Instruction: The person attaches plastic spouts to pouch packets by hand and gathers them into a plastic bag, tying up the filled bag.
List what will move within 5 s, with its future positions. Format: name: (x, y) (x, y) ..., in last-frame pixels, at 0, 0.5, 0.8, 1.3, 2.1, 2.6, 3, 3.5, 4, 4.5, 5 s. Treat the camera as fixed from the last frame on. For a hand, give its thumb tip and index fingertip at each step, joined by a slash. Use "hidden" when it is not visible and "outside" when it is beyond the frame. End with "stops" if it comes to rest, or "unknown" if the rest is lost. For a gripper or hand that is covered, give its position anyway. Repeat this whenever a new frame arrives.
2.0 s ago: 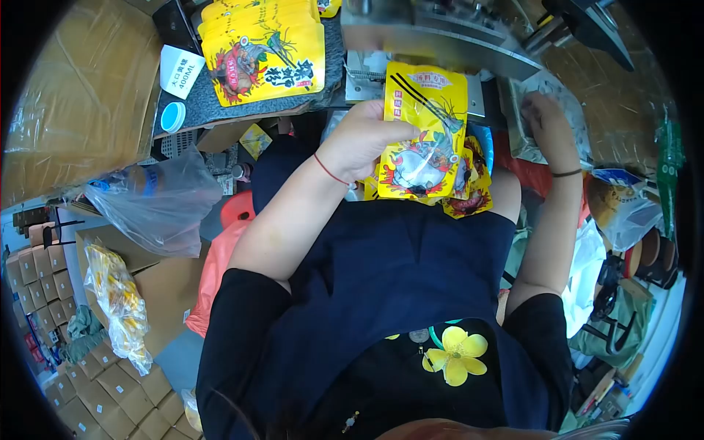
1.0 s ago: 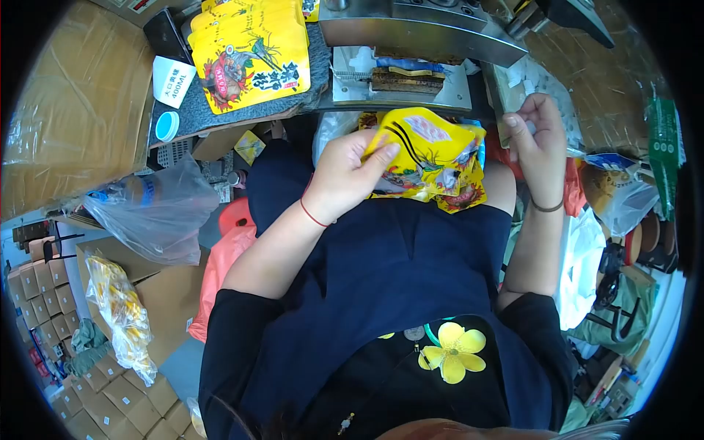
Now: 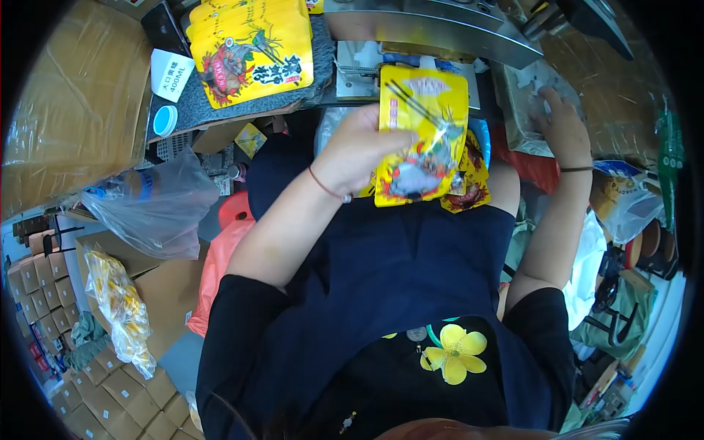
yellow printed pouch: (255, 60) (290, 96) (378, 136) (442, 180) (417, 131) hidden hidden hidden hidden hidden hidden
yellow printed pouch: hidden hidden (287, 92) (287, 92) (331, 103) (444, 193) (419, 128) (415, 126) hidden hidden hidden
yellow printed pouch: hidden hidden hidden hidden (253, 61) (253, 61) (253, 61) (338, 99) (445, 184) (421, 128) (421, 128)
yellow printed pouch: hidden hidden hidden hidden hidden hidden hidden (249, 63) (249, 63) (249, 63) (357, 128)
white plastic spout: hidden (557, 102) (480, 115) (466, 116) hidden hidden hidden hidden hidden hidden hidden
left hand: (417, 138)/(425, 123) (306, 107)/(298, 79) (377, 147)/(366, 142) (438, 193)/(447, 181) (322, 132)/(320, 119) (438, 192)/(447, 192) (416, 127)/(422, 109) (315, 117)/(318, 108) (439, 189)/(447, 181) (343, 74)/(307, 54) (368, 137)/(357, 131)
right hand: (543, 112)/(543, 95) (553, 107)/(557, 90) (478, 129)/(474, 110) (512, 105)/(508, 89) (486, 126)/(487, 114) (469, 128)/(462, 113) (524, 93)/(517, 77) (488, 124)/(488, 116) (490, 129)/(481, 114) (527, 104)/(530, 94) (501, 103)/(506, 95)

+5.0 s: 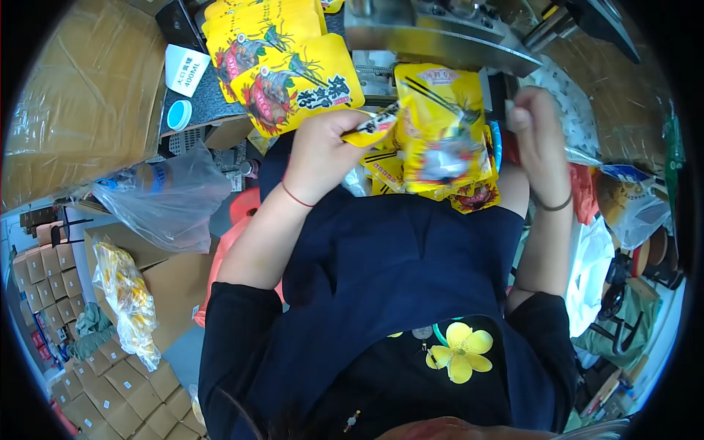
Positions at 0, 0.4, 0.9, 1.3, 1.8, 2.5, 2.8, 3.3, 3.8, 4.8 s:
yellow printed pouch: (372, 126) (452, 175) (435, 128) (435, 131) hidden hidden hidden hidden hidden hidden
yellow printed pouch: hidden (267, 53) (267, 53) (271, 67) (413, 139) (429, 129) (429, 130) hidden hidden hidden
yellow printed pouch: hidden hidden hidden hidden (271, 63) (271, 63) (302, 87) (400, 138) (441, 160) (426, 128)
white plastic spout: (514, 112) (486, 125) (439, 61) hidden hidden hidden hidden hidden hidden hidden
left hand: (383, 135)/(372, 129) (445, 176)/(449, 181) (431, 134)/(439, 119) (301, 87)/(282, 52) (403, 158)/(396, 157) (420, 119)/(418, 103) (310, 105)/(308, 74) (393, 152)/(385, 152) (425, 176)/(421, 173) (417, 108)/(424, 111)
right hand: (513, 105)/(518, 97) (485, 122)/(483, 118) (531, 95)/(530, 79) (539, 98)/(539, 85) (459, 119)/(461, 110) (538, 98)/(540, 86) (557, 106)/(555, 92) (560, 105)/(563, 102) (534, 133)/(536, 123) (540, 99)/(548, 95)

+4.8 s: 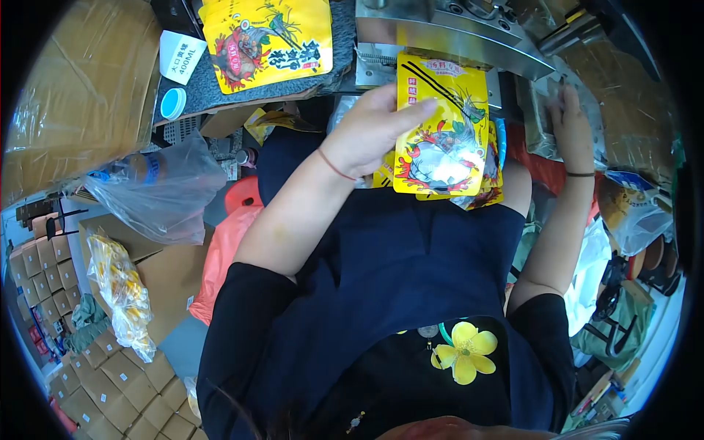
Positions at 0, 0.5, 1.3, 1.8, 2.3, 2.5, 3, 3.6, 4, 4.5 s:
yellow printed pouch: (273, 121) (265, 120) (269, 49) (293, 84) (447, 142) (466, 155) (443, 135) (435, 125) hidden hidden
yellow printed pouch: (441, 125) (341, 144) stops
yellow printed pouch: hidden hidden hidden hidden (272, 37) (272, 37) (272, 37) (305, 80) (442, 141) (435, 131)
white plastic spout: hidden hidden hidden hidden (517, 124) (493, 98) (456, 58) hidden hidden hidden
white plastic spout: hidden hidden hidden hidden hidden hidden (551, 131) (519, 121) (477, 91) (447, 55)
left hand: (428, 102)/(434, 106) (295, 111)/(284, 114) (265, 78)/(268, 80) (309, 108)/(306, 75) (419, 149)/(419, 147) (438, 162)/(441, 162) (442, 145)/(447, 126) (319, 107)/(311, 73) (420, 147)/(420, 146) (433, 140)/(438, 116)
right hand: (550, 100)/(558, 96) (558, 97)/(561, 85) (544, 88)/(544, 73) (547, 96)/(554, 87) (517, 128)/(518, 117) (489, 116)/(493, 108) (542, 134)/(544, 108) (512, 129)/(513, 118) (472, 99)/(477, 92) (563, 107)/(563, 104)

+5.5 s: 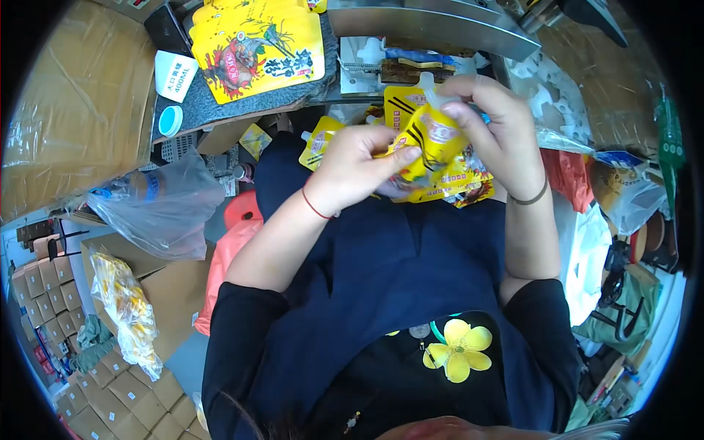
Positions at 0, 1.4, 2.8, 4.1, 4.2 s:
yellow printed pouch: (427, 148) (421, 106) hidden hidden hidden
yellow printed pouch: (261, 57) (419, 140) (418, 147) hidden hidden
yellow printed pouch: hidden (262, 59) (262, 59) (463, 182) (465, 171)
white plastic spout: (442, 102) (427, 83) hidden hidden hidden
white plastic spout: hidden (507, 112) (432, 80) hidden hidden
white plastic spout: hidden hidden hidden (481, 122) (497, 110)
left hand: (414, 155)/(409, 155) (405, 155)/(394, 142) (421, 167)/(428, 152) (448, 173)/(452, 178) (450, 176)/(450, 176)
right hand: (450, 106)/(448, 92) (507, 122)/(508, 103) (397, 173)/(400, 156) (488, 113)/(489, 109) (496, 109)/(497, 106)

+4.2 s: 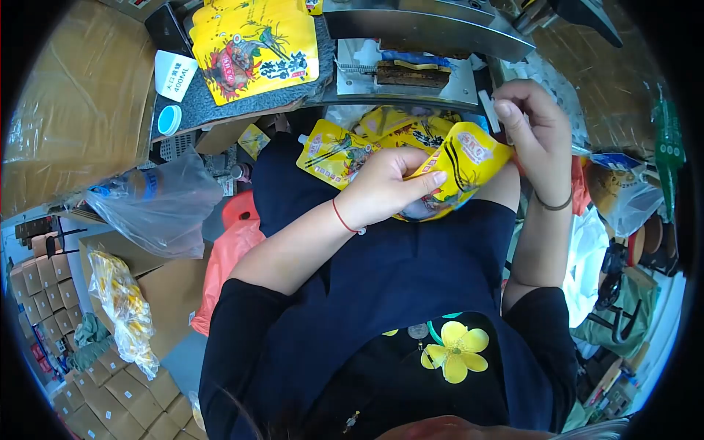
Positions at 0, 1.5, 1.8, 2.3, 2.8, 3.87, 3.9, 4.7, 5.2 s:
yellow printed pouch: (257, 59) (410, 131) (446, 179) (418, 122) (418, 122) hidden hidden hidden hidden
yellow printed pouch: hidden (257, 59) (257, 59) (257, 59) (379, 128) (416, 125) (415, 125) hidden hidden
yellow printed pouch: hidden hidden hidden hidden (255, 57) (255, 57) (255, 57) (403, 137) (424, 154)
white plastic spout: hidden (443, 90) (475, 116) hidden hidden hidden hidden hidden hidden
white plastic spout: hidden hidden hidden hidden hidden hidden hidden (472, 114) (443, 90)
left hand: (443, 177)/(444, 177) (400, 153)/(389, 153) (440, 186)/(448, 181) (325, 67)/(279, 36) (379, 138)/(365, 137) (404, 107)/(402, 92) (400, 102)/(394, 87) (397, 153)/(393, 147) (422, 165)/(430, 151)
right hand: (490, 110)/(491, 107) (452, 98)/(454, 92) (488, 106)/(481, 99) (532, 90)/(533, 85) (459, 102)/(464, 93) (528, 88)/(527, 74) (533, 84)/(534, 71) (460, 129)/(457, 108) (511, 105)/(507, 94)

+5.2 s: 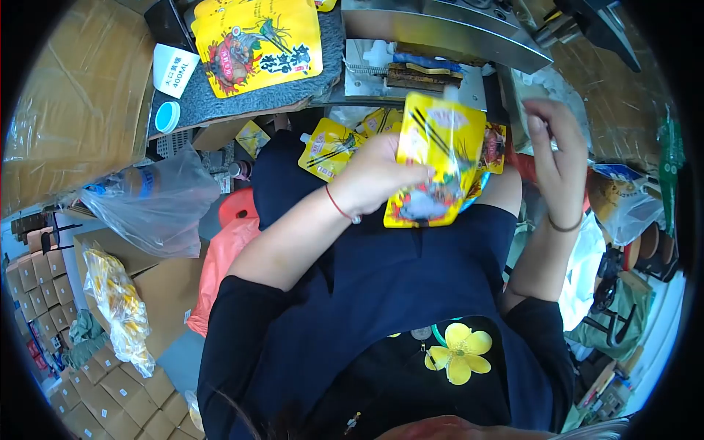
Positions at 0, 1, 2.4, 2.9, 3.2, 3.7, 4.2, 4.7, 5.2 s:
yellow printed pouch: (435, 162) (417, 121) (417, 121) hidden hidden hidden hidden hidden hidden
white plastic spout: (451, 95) (424, 61) hidden hidden hidden hidden hidden hidden hidden
clear plastic bag: (391, 143) (391, 143) (435, 181) (446, 187) (450, 195) (444, 182) (418, 175) (412, 169) (397, 174)
left hand: (432, 173)/(440, 158) (394, 186)/(404, 169) (357, 175)/(376, 172) (380, 214)/(377, 219) (387, 215)/(406, 231) (456, 255)/(478, 215) (428, 186)/(432, 184) (419, 187)/(414, 180) (420, 176)/(424, 184)
right hand: (526, 119)/(522, 106) (431, 197)/(430, 170) (508, 167)/(515, 158) (524, 195)/(520, 198) (504, 183)/(499, 187) (451, 265)/(452, 262) (425, 215)/(431, 206) (434, 166)/(418, 185) (454, 167)/(451, 164)

